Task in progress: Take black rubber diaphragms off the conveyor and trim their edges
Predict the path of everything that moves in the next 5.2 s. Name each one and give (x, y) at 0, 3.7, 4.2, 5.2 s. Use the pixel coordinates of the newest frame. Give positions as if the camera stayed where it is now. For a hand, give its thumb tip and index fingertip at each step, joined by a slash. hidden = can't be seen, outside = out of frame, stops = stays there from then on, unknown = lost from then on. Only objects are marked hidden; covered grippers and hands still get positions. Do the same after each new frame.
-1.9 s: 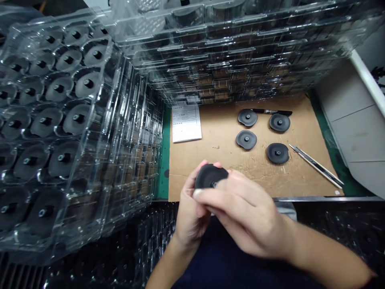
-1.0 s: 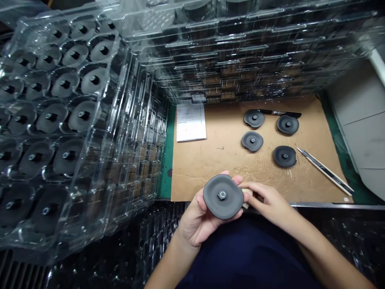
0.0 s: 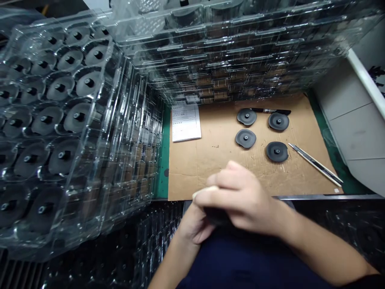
black rubber diaphragm: (218, 214) (216, 182) (214, 182) (208, 192)
cream wedge-shaped sponge: (203, 192) (192, 192) (234, 168) (235, 172)
left hand: (216, 193)/(227, 191) (222, 194)/(217, 172) (199, 187)/(209, 165) (193, 201)/(204, 171)
right hand: (222, 193)/(206, 198) (215, 192)/(196, 184) (236, 168)/(229, 163) (241, 173)/(231, 164)

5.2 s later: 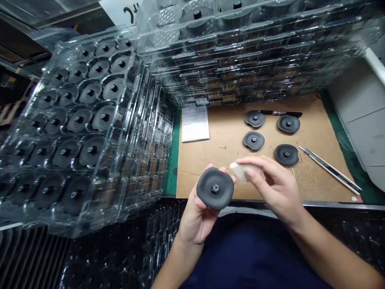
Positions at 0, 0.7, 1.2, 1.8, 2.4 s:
black rubber diaphragm: (215, 189) (216, 192) (227, 192) (227, 197) (232, 202)
cream wedge-shaped sponge: (241, 171) (231, 172) (231, 170) (236, 173) (236, 173)
left hand: (201, 196)/(210, 169) (194, 189)/(219, 172) (239, 212)/(198, 170) (239, 215)/(204, 165) (243, 227)/(212, 165)
right hand: (247, 172)/(237, 163) (233, 173)/(227, 169) (233, 173)/(228, 168) (241, 200)/(231, 188) (243, 211)/(239, 202)

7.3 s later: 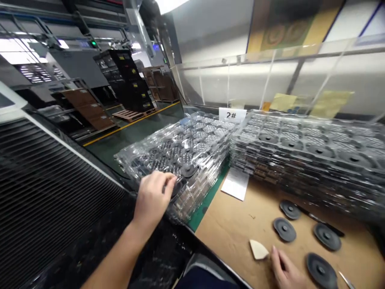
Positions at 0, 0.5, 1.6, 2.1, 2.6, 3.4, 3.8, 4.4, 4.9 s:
black rubber diaphragm: hidden hidden hidden hidden outside (259, 250) (242, 231) (243, 212) (244, 212)
cream wedge-shaped sponge: (259, 250) (259, 250) (259, 250) (259, 250) (259, 250) (259, 250) (258, 239) (257, 223) (248, 225)
clear plastic tray: (174, 147) (173, 147) (181, 139) stops
left hand: (173, 179)/(172, 178) (184, 189)/(183, 182) (304, 287)/outside unknown

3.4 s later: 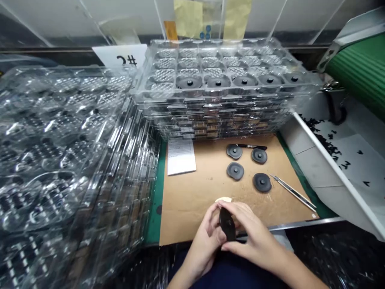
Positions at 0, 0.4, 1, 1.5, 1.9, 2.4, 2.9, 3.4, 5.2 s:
black rubber diaphragm: (227, 224) (206, 214) (200, 190) (201, 190) (201, 190) (201, 190) (201, 190) (201, 189) hidden
cream wedge-shaped sponge: (224, 200) (221, 196) (216, 189) (209, 199) (212, 185) (211, 190) (208, 204) (208, 200) (232, 221)
left hand: (222, 233)/(221, 201) (199, 218)/(200, 200) (198, 196)/(194, 186) stops
right hand: (224, 245)/(220, 204) (218, 227)/(213, 200) (215, 188)/(212, 185) (209, 192)/(205, 192) (210, 191)/(205, 192) (210, 193)/(205, 193) (209, 194)/(203, 194) (210, 194)/(204, 194) (249, 236)/(236, 230)

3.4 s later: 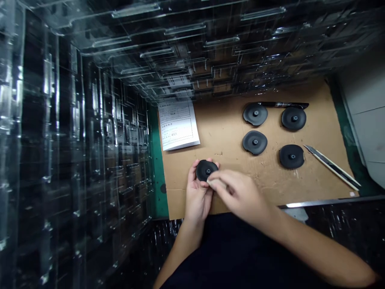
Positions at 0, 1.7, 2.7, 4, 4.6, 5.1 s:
black rubber diaphragm: (207, 171) hidden (242, 228) (260, 258) (259, 258) (259, 273)
cream wedge-shaped sponge: (217, 183) (266, 257) (282, 216) (247, 230) (279, 201) (271, 223)
right hand: (219, 177)/(211, 177) outside/(275, 279) (285, 232)/(269, 210) (273, 249)/(247, 236) (281, 215)/(268, 201) (285, 279)/(254, 275)

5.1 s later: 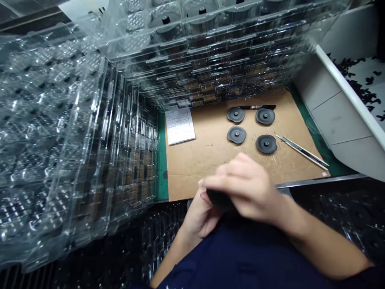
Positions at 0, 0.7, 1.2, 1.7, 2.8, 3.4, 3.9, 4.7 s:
black rubber diaphragm: (220, 198) (219, 181) (223, 186) (226, 197) hidden (220, 180) (219, 170) (206, 166)
cream wedge-shaped sponge: (231, 172) (206, 188) (235, 184) hidden (205, 194) (242, 159) (207, 172) (233, 174)
left hand: (211, 186)/(224, 176) (215, 188)/(214, 168) (218, 191)/(216, 168) (216, 188)/(226, 185) (217, 188)/(226, 180) (206, 182)/(214, 164) (220, 175)/(216, 158) (193, 172)/(204, 151)
right hand: (226, 182)/(209, 183) (223, 203)/(208, 190) (242, 190)/(229, 182) (231, 181)/(214, 185) (225, 189)/(208, 188) (240, 166)/(233, 155) (224, 185)/(210, 173) (229, 173)/(223, 169)

